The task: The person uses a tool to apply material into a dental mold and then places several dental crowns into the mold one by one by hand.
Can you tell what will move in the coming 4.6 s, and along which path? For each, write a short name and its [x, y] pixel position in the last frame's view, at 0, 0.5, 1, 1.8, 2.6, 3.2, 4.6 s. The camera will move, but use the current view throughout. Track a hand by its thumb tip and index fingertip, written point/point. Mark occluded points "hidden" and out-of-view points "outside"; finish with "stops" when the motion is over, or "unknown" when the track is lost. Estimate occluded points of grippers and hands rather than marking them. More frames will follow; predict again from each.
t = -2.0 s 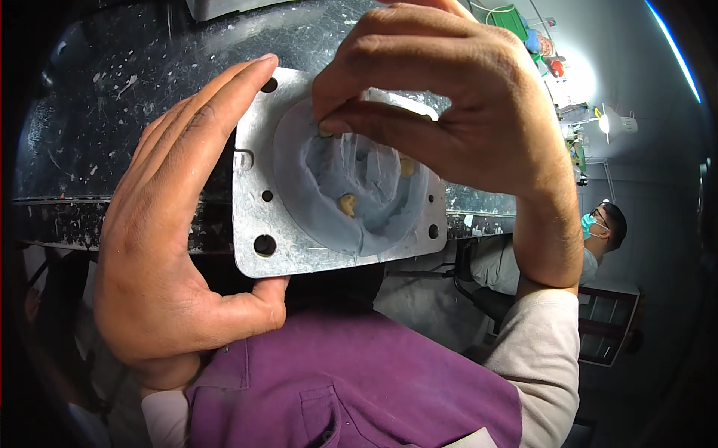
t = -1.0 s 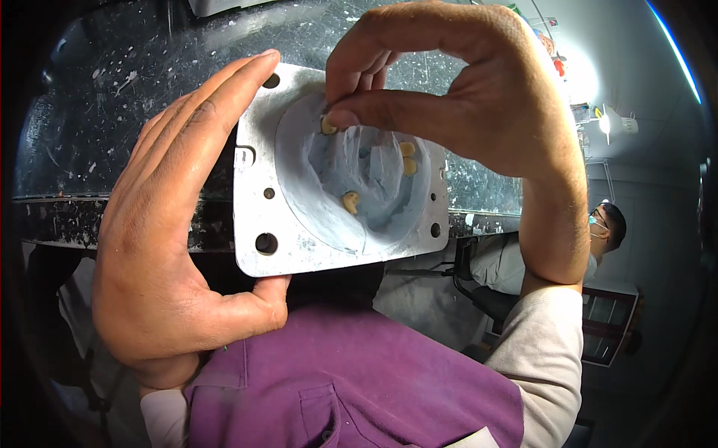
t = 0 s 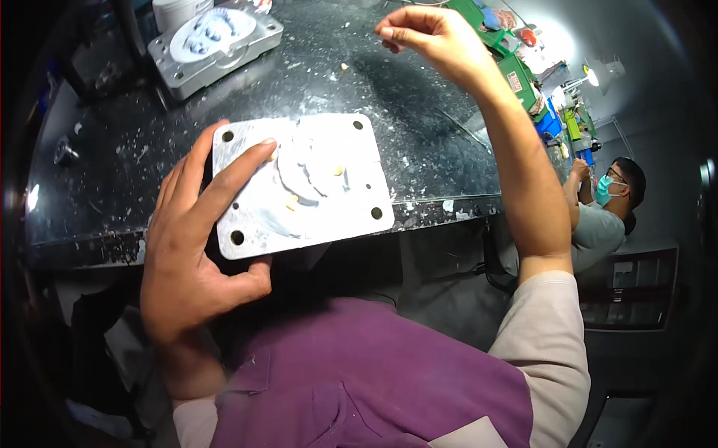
metal flask half with blue dental mold: [301, 183] [297, 183] [297, 185] [276, 181] [279, 183] [287, 184] [291, 185]
yellowish dental crown: [273, 157] hidden hidden [242, 157] [243, 156] [251, 156] [253, 156]
small yellowish dental crown: [344, 66] [408, 78] [473, 97] [469, 133] [454, 148] [401, 183] [435, 164]
left hand: [246, 258]/[265, 147] [241, 270]/[258, 159] [238, 274]/[258, 156] [223, 274]/[209, 119] [222, 272]/[213, 122] [249, 263]/[214, 123] [251, 265]/[219, 125]
right hand: [375, 34]/[372, 32] [353, 65]/[353, 56] [475, 97]/[472, 85] [475, 128]/[464, 123] [461, 147]/[456, 136] [447, 161]/[447, 151] [446, 164]/[440, 154]

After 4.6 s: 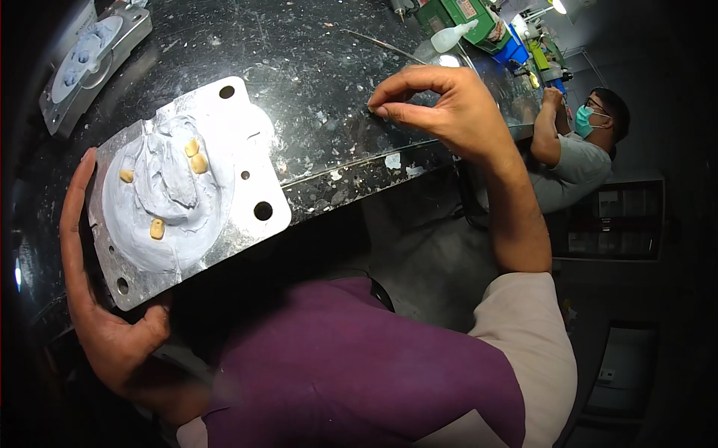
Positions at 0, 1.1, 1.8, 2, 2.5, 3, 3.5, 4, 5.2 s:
metal flask half with blue dental mold: [177, 192] [182, 192] [183, 194] [184, 194] [189, 195] [191, 198] [186, 199] [202, 198] [152, 192]
yellowish dental crown: [127, 176] [132, 174] [132, 177] [134, 177] [138, 175] [141, 174] [139, 176] [160, 162] [131, 151]
small yellowish dental crown: [371, 110] [372, 110] [353, 108] [333, 114] [343, 117] [347, 113] [345, 111] [354, 113] [168, 145]
left hand: [158, 302]/[91, 156] [163, 300]/[94, 157] [151, 302]/[93, 158] [152, 304]/[93, 159] [154, 294]/[97, 157] [148, 290]/[94, 161] [156, 287]/[91, 161] [166, 294]/[92, 165] [127, 294]/[70, 163]
right hand: [383, 107]/[375, 96] [387, 110]/[374, 97] [367, 106]/[368, 87] [349, 108]/[352, 88] [355, 106]/[349, 90] [358, 95]/[344, 76] [350, 102]/[335, 74] [367, 114]/[370, 102] [181, 120]/[136, 77]

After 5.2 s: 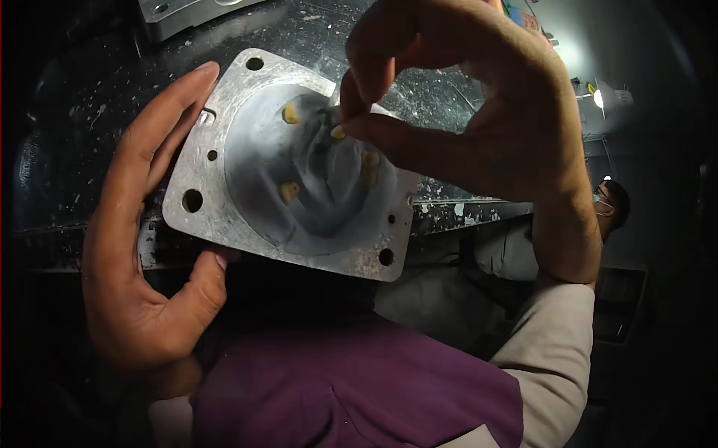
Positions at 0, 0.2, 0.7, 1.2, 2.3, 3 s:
metal flask half with blue dental mold: [301, 168] [302, 170] [286, 164] [290, 167] [300, 172] [348, 138]
small yellowish dental crown: [338, 132] [330, 146] [314, 146] [315, 149] [326, 149] hidden
left hand: [206, 262]/[185, 76] [191, 262]/[185, 76] [187, 241]/[179, 68] [198, 236]/[179, 70] [198, 224]/[186, 45] [246, 14]/outside
right hand: [381, 123]/[381, 61] [372, 135]/[355, 84] [353, 147]/[325, 94] [348, 155]/[314, 94] [332, 136]/[299, 87] [334, 216]/[304, 42]

